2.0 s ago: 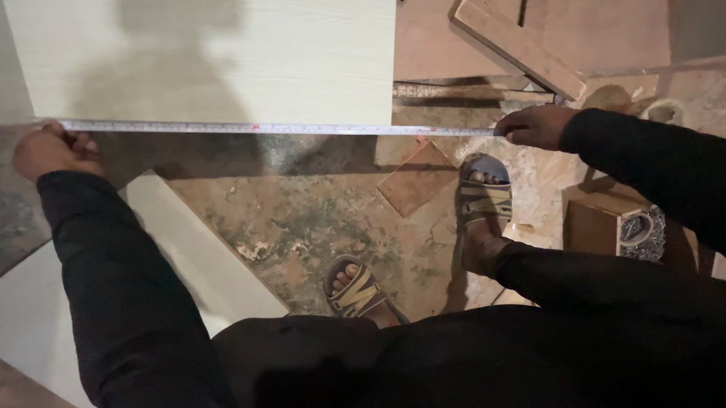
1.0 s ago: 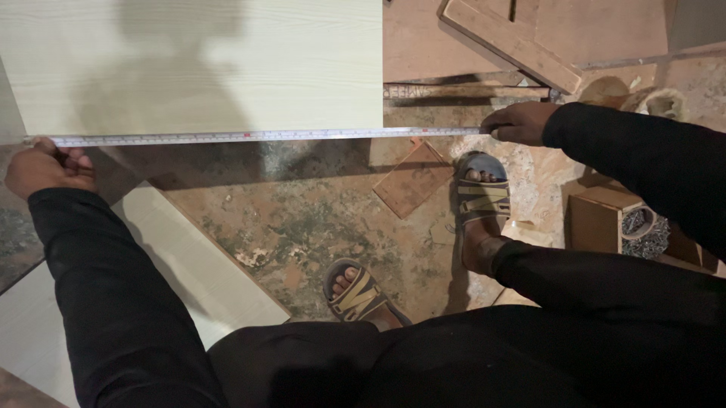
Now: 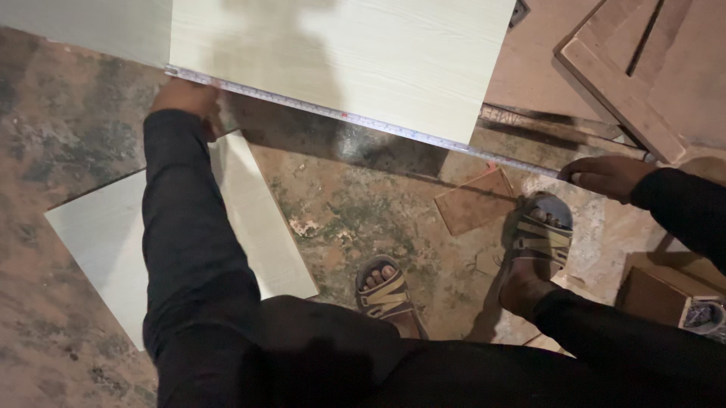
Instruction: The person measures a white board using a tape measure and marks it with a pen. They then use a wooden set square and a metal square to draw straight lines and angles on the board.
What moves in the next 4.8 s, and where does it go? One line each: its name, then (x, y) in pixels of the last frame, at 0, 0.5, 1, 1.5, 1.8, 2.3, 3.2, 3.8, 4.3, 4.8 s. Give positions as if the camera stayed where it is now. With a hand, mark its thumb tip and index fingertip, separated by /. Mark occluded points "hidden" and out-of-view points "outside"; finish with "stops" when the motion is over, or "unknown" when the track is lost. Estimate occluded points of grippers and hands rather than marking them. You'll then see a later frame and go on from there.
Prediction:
black and red tape measure: (571, 173) (569, 166) (573, 160) (491, 140) (476, 134) (491, 139) (485, 123) (489, 130) (495, 133) (503, 136)
blue and white pen: hidden hidden hidden hidden hidden hidden hidden (415, 135) (414, 142) (379, 105)
left hand: (215, 80)/(199, 90) (344, 156)/(363, 109) (326, 152)/(345, 103) (331, 151)/(347, 107) (329, 151)/(345, 107) (328, 149)/(346, 106) (318, 144)/(341, 104) (306, 126)/(309, 101) (304, 126)/(308, 103) (300, 122)/(310, 99)
right hand: (580, 180)/(569, 175) (575, 172)/(565, 165) (579, 167)/(569, 161) (495, 150)/(487, 139) (476, 142)/(478, 129) (500, 137)/(497, 114) (474, 104)/(470, 103) (403, 149)/(400, 128) (414, 144)/(405, 128) (368, 97)/(356, 101)

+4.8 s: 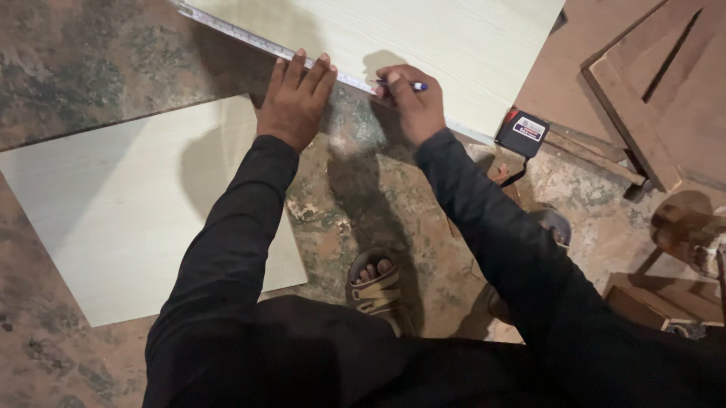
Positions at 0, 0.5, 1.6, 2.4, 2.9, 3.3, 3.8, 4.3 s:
blue and white pen: (403, 84) (381, 79) (379, 78) (376, 79) (375, 80) (468, 55) (390, 73) (379, 75)
right hand: (393, 73)/(379, 75) (370, 74)/(367, 72) (372, 75)/(371, 70) (368, 76)/(369, 72) (368, 78)/(369, 74) (465, 48)/(459, 48) (385, 66)/(377, 70) (371, 73)/(369, 74)

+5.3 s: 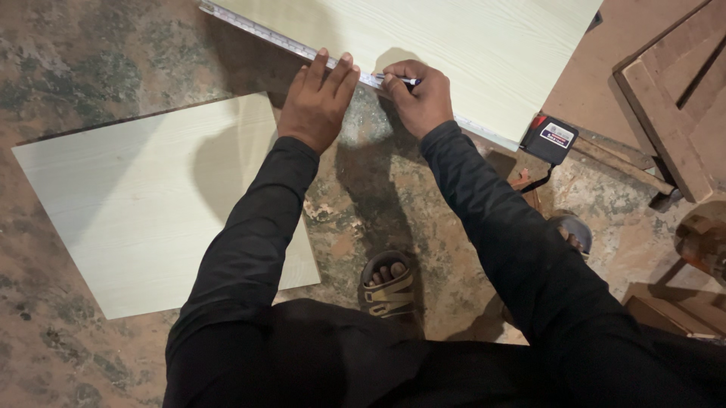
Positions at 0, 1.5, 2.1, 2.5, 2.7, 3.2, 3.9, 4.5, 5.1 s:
black and red tape measure: (549, 139) (549, 140) (549, 138) (550, 140) (552, 140) (550, 141) (549, 140) (546, 135) (528, 137)
blue and white pen: (398, 79) (399, 78) (420, 84) (414, 86) (413, 86) (411, 86) (410, 85) (408, 77) (500, 101)
right hand: (390, 76)/(387, 75) (391, 77)/(389, 75) (414, 81)/(410, 83) (404, 82)/(402, 82) (404, 83)/(400, 82) (404, 82)/(401, 80) (404, 81)/(401, 81) (404, 73)/(400, 74) (513, 164)/(504, 114)

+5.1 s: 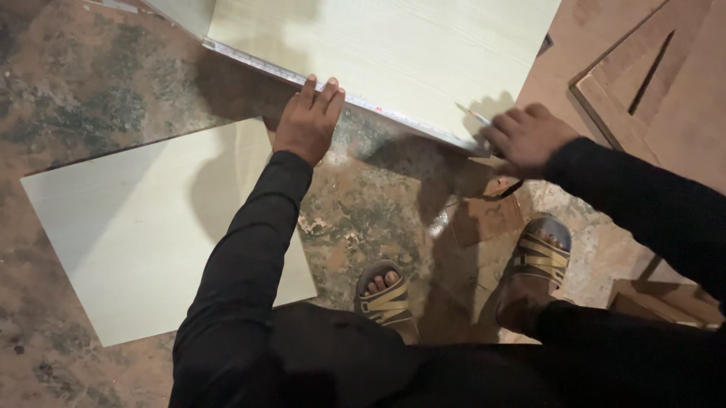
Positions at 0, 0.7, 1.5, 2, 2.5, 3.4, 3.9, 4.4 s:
black and red tape measure: (507, 150) (515, 172) (530, 228) (530, 219) stops
blue and white pen: (478, 117) (487, 141) (542, 195) (567, 182) (572, 95) hidden hidden (626, 225)
wooden set square: (638, 93) (638, 93) (638, 93) (638, 93) (635, 89) (346, 99) (328, 76) (336, 73)
left hand: (327, 109)/(337, 89) (339, 116)/(333, 129) (346, 229)/(354, 214) (366, 238)/(369, 202) (466, 290)/(460, 269) (409, 94)/(408, 45) (288, 104)/(311, 88) (277, 97)/(293, 91)
right hand: (494, 175)/(483, 128) (509, 182)/(498, 152) (532, 220)/(534, 206) (559, 198)/(559, 180) (541, 129)/(563, 102) (449, 47)/(454, 12) (547, 225)/(579, 179) (593, 235)/(638, 177)

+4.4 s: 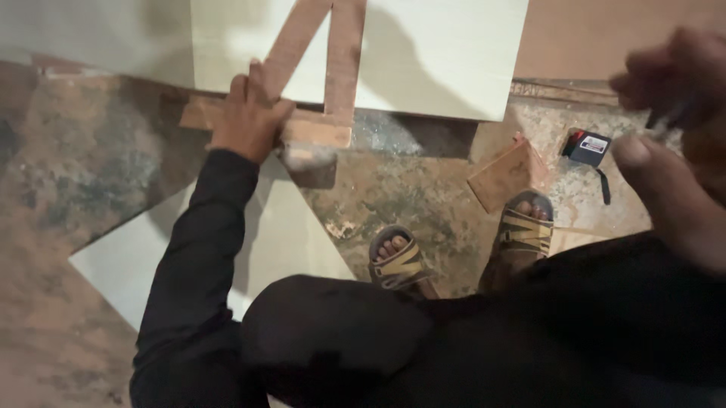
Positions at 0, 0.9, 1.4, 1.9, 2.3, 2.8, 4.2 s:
blue and white pen: (658, 113) (641, 38) hidden hidden hidden hidden hidden
wooden set square: (310, 68) (289, 68) stops
left hand: (274, 112)/(287, 102) (292, 118)/(300, 99) (292, 115)/(303, 98) (291, 116)/(303, 99) (291, 117)/(302, 103) (293, 117)/(303, 104) (296, 120)/(303, 111)
right hand: (620, 138)/(657, 53) (583, 101)/(603, 20) unknown

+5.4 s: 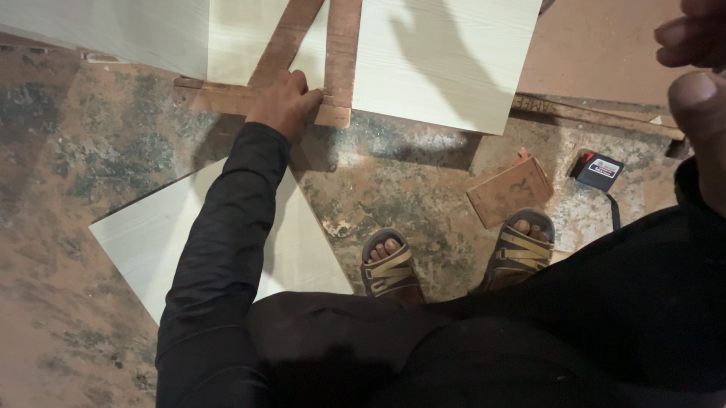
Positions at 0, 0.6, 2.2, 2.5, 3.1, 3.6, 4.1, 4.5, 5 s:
blue and white pen: hidden (706, 77) hidden outside (378, 118) (376, 19) (367, 86) (361, 135) (356, 192)
wooden set square: (309, 59) (310, 59) (309, 46) (311, 54) (305, 54) (306, 57) (306, 56) (304, 53) (307, 44)
left hand: (309, 105)/(316, 98) (317, 98)/(335, 65) (316, 93)/(333, 66) (315, 104)/(334, 70) (298, 95)/(331, 70) (306, 108)/(331, 72) (305, 105)/(329, 74) (302, 96)/(328, 74) (304, 112)/(324, 90)

